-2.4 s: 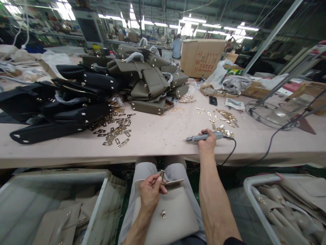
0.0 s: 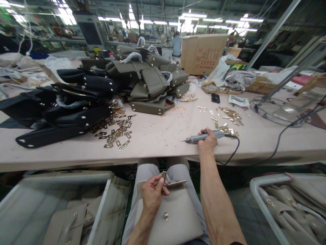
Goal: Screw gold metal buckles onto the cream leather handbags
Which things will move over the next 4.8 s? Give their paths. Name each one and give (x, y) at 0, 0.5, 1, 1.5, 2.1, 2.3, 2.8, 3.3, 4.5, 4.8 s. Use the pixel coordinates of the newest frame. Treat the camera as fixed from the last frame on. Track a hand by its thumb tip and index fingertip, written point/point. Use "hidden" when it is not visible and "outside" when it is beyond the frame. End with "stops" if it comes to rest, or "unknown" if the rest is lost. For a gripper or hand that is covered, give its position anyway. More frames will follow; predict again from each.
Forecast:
grey electric screwdriver: (205, 137) (206, 138) (206, 139) (207, 140) (192, 162) stops
left hand: (165, 177)/(165, 177) (165, 177)/(165, 178) (165, 177)/(165, 177) (165, 177)/(165, 177) (166, 177)/(167, 180) (165, 178)/(167, 181) (166, 177)/(168, 182) (165, 176)/(166, 184) stops
right hand: (207, 129)/(210, 132) (210, 129)/(211, 133) (210, 130)/(211, 133) (212, 131)/(212, 134) (193, 152)/(196, 151) (190, 152)/(193, 152) stops

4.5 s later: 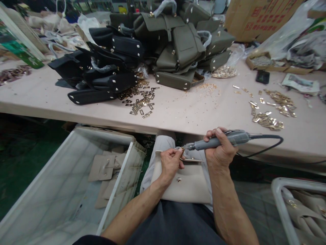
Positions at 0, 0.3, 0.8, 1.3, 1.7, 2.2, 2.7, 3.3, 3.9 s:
grey electric screwdriver: (218, 142) (218, 141) (216, 140) (201, 138) (206, 138) (234, 125) (237, 120) (233, 121) (231, 121)
left hand: (182, 149)/(183, 156) (182, 148)/(183, 155) (183, 149)/(183, 156) (183, 152)/(183, 155) (186, 152)/(186, 155) (187, 154)/(186, 148) (186, 149)/(183, 146) stops
right hand: (218, 130)/(221, 131) (218, 130)/(220, 131) (203, 131)/(207, 130) (185, 135)/(189, 133) (189, 139)/(193, 137) (248, 113)/(248, 115) (242, 112)/(245, 116) (239, 113)/(241, 117) (238, 113)/(240, 116)

